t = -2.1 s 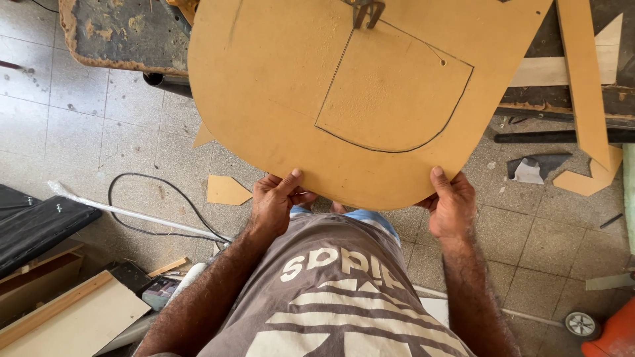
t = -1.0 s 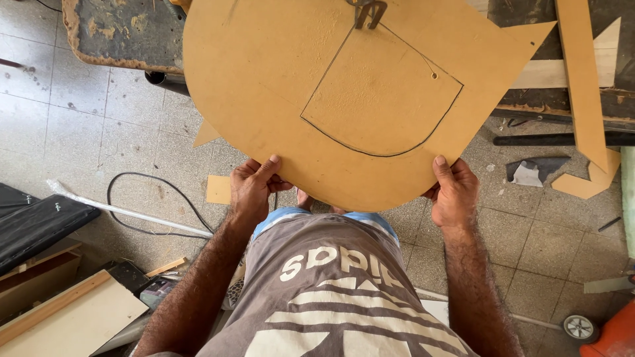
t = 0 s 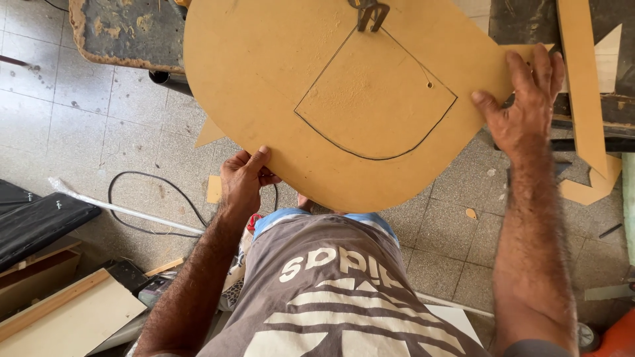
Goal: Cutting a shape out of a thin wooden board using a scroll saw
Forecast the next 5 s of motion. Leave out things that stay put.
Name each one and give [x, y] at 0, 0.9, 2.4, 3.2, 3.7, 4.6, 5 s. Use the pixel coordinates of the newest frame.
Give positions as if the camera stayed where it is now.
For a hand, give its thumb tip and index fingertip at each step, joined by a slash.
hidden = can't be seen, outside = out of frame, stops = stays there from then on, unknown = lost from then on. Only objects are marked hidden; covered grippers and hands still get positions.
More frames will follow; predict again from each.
left hand: [265, 148]/[269, 155] [247, 136]/[250, 146] [288, 169]/[292, 168] [317, 182]/[322, 187] [321, 185]/[327, 192] [339, 194]/[342, 206] [315, 188]/[314, 199]
right hand: [474, 93]/[509, 51] [465, 121]/[501, 61] [481, 116]/[500, 55] [509, 86]/[505, 28] [509, 88]/[506, 26] [520, 77]/[504, 11] [508, 104]/[503, 32]

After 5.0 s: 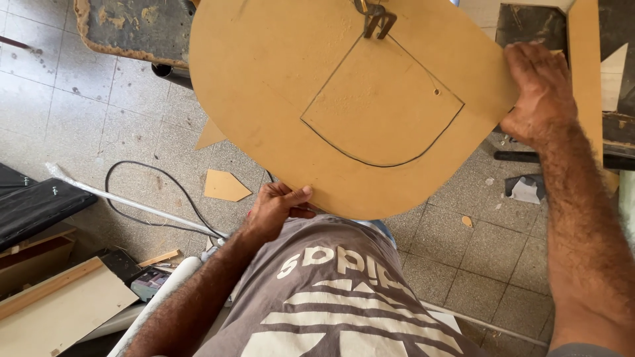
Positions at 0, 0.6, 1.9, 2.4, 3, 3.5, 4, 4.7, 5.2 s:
thin tan wooden board with drawn outline: [357, 94] [344, 92] [337, 92] [335, 91] [333, 90] [333, 89] [328, 88] [324, 84] [320, 81]
left hand: [313, 191]/[311, 202] [274, 170]/[280, 168] [259, 158]/[263, 161] [253, 151]/[262, 152] [269, 151]/[262, 147] [262, 148]/[257, 145] [256, 141]/[252, 134] [246, 120]/[242, 126] [240, 110]/[235, 114]
right hand: [511, 117]/[510, 45] [487, 144]/[495, 79] [464, 148]/[487, 93] [468, 159]/[483, 98] [451, 157]/[481, 102] [440, 170]/[480, 105] [433, 175]/[473, 112] [427, 180]/[461, 123] [416, 183]/[452, 128]

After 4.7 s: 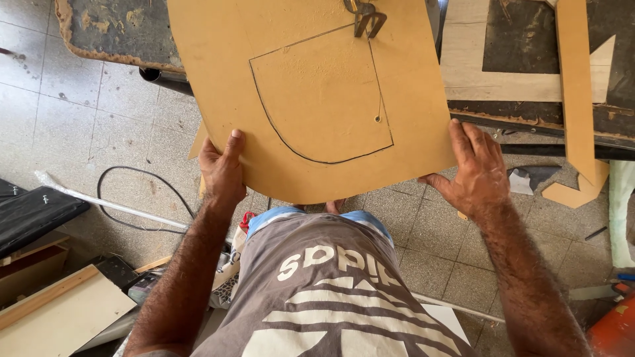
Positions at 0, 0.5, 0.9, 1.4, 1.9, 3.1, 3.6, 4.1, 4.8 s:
thin tan wooden board with drawn outline: [315, 85] [311, 83] [306, 81] [303, 78] [299, 74] [296, 69] stops
left hand: [237, 124]/[233, 130] [231, 114]/[226, 118] [226, 102]/[220, 108] [219, 89]/[211, 94] [212, 75]/[205, 80] [205, 62]/[198, 66] stops
right hand: [421, 178]/[454, 121] [410, 182]/[444, 126] [402, 186]/[437, 131] [390, 188]/[428, 138] [377, 193]/[416, 145] [363, 198]/[405, 150] [365, 194]/[405, 148] stops

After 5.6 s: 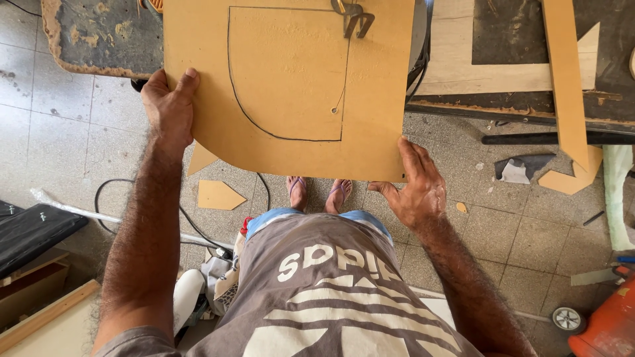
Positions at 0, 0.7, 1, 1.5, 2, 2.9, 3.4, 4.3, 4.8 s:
thin tan wooden board with drawn outline: [288, 66] [288, 61] [289, 60] [290, 57] [291, 48] [291, 42] [292, 39] [293, 33] [293, 32]
left hand: [195, 64]/[190, 70] [195, 61]/[189, 68] [196, 64]/[190, 71] [193, 60]/[187, 68] [194, 52]/[189, 64] [195, 31]/[190, 38] [195, 23]/[192, 29] [196, 13]/[187, 26] [196, 9]/[192, 14]
right hand: [363, 188]/[401, 139] [366, 180]/[404, 130] [367, 181]/[405, 129] [368, 175]/[406, 126] [374, 161]/[411, 113] [376, 146]/[409, 100] [375, 140]/[411, 93] [374, 131]/[411, 85] [375, 127]/[411, 81]

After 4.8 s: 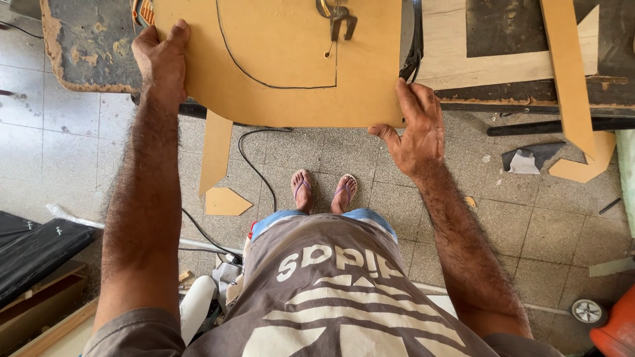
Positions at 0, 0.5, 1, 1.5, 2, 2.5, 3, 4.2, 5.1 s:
thin tan wooden board with drawn outline: [280, 38] [279, 36] [279, 35] [279, 33] [279, 32] [279, 31] [280, 29] [281, 25] [281, 23]
left hand: [185, 22]/[182, 27] [184, 19]/[183, 25] [185, 16]/[180, 27] [184, 15]/[179, 27] [185, 13]/[181, 23] [183, 12]/[182, 18] [267, 97]/[253, 43] [294, 113]/[269, 48] [293, 107]/[269, 43]
right hand: [367, 127]/[400, 79] [366, 125]/[402, 75] [366, 123]/[401, 73] [366, 122]/[401, 72] [366, 121]/[401, 70] [365, 119]/[402, 68] [367, 117]/[403, 67] [368, 110]/[391, 70] [369, 106]/[391, 66]

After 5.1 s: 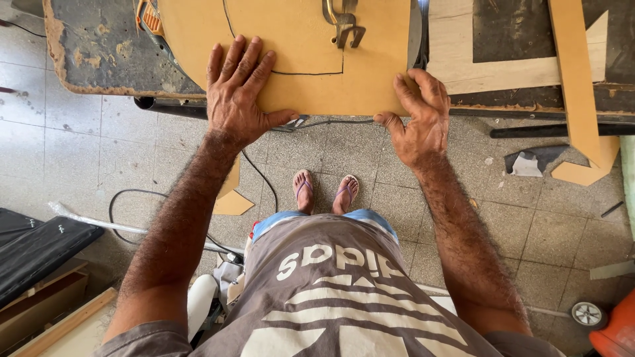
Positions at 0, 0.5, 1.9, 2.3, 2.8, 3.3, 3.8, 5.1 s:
thin tan wooden board with drawn outline: [286, 32] [286, 29] [287, 23] stops
left hand: [297, 116]/[274, 52] [298, 113]/[273, 49] [299, 108]/[274, 42] [299, 106]/[273, 38] [299, 103]/[273, 36] [299, 99]/[273, 34] [299, 97]/[273, 32] [299, 93]/[272, 29]
right hand: [373, 116]/[396, 76] [373, 112]/[396, 74] [373, 104]/[397, 65] [373, 101]/[398, 63] [374, 101]/[397, 59] [371, 96]/[398, 58] stops

